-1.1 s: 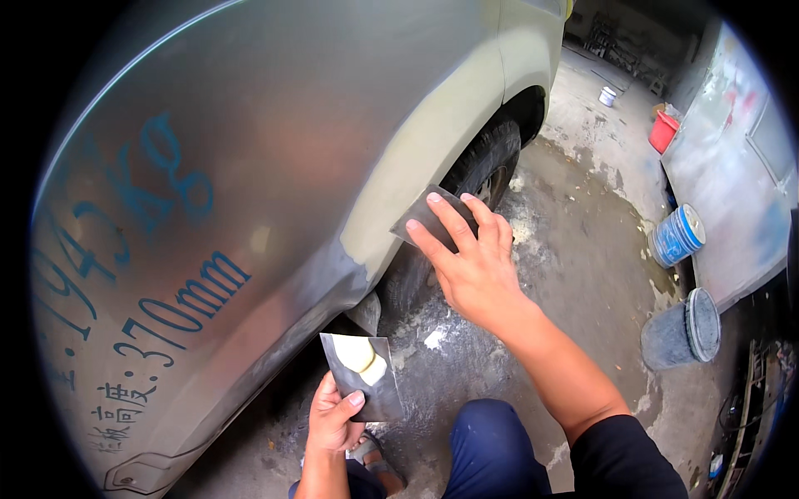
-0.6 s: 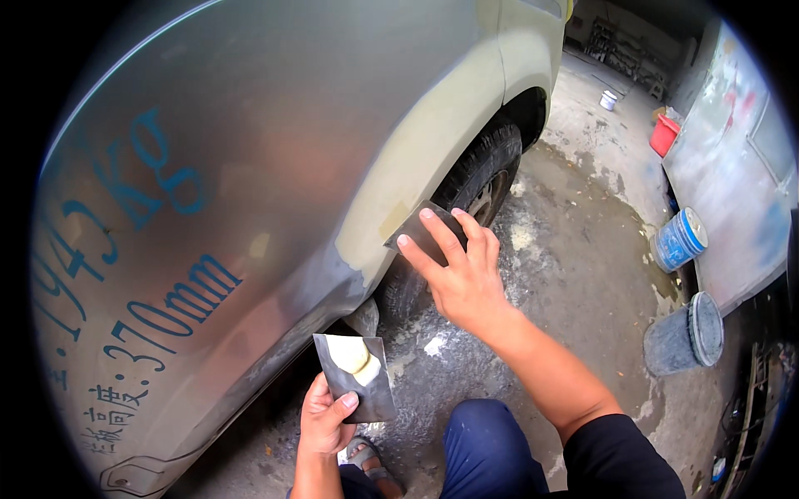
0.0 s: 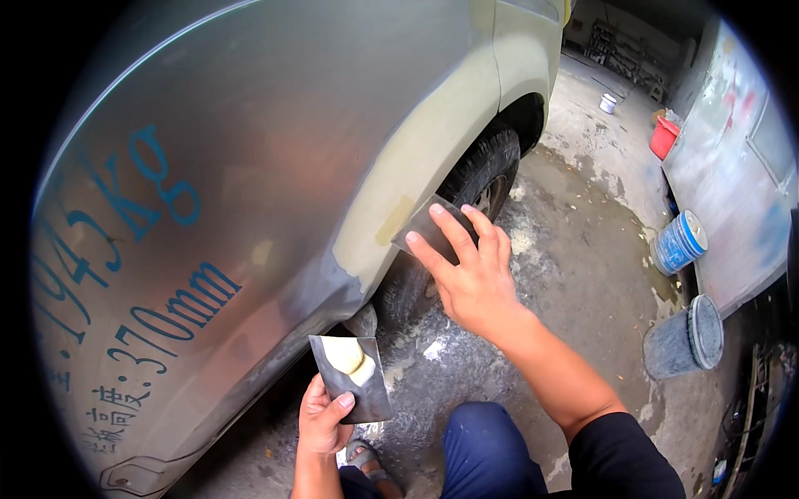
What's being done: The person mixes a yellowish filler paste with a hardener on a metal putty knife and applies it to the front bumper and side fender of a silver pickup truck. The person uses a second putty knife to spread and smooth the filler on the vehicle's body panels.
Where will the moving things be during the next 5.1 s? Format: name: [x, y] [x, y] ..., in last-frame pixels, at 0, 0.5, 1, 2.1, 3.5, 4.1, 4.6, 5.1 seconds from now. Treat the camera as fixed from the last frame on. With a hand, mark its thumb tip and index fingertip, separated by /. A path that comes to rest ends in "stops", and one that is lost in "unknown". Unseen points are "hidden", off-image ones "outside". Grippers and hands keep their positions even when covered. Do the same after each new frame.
metal putty knife loaded with yellowish filler: [352, 378] [348, 374] [343, 370] [312, 373] [334, 369] [326, 360] stops
dark rectangular putty spreader: [434, 228] [440, 194] [407, 397] [397, 265] [416, 360] [395, 358] [438, 228] [438, 224]
right hand: [451, 265]/[419, 238] [455, 241]/[426, 211] [421, 422]/[394, 393] [381, 298]/[381, 256] [420, 387]/[399, 351] [412, 392]/[393, 371] [455, 257]/[423, 244] [454, 252]/[420, 241]

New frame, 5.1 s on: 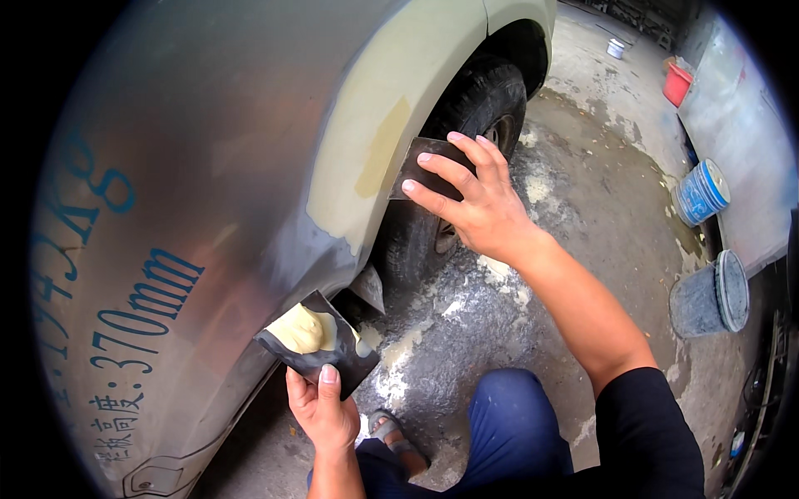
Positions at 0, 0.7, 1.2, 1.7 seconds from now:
metal putty knife loaded with yellowish filler: [318, 343] [336, 351] [320, 351] [325, 347]
dark rectangular putty spreader: [432, 171] [415, 360] [407, 187] [404, 354]
right hand: [455, 202]/[412, 192] [439, 387]/[405, 359] [400, 231]/[393, 182] [428, 385]/[394, 354]

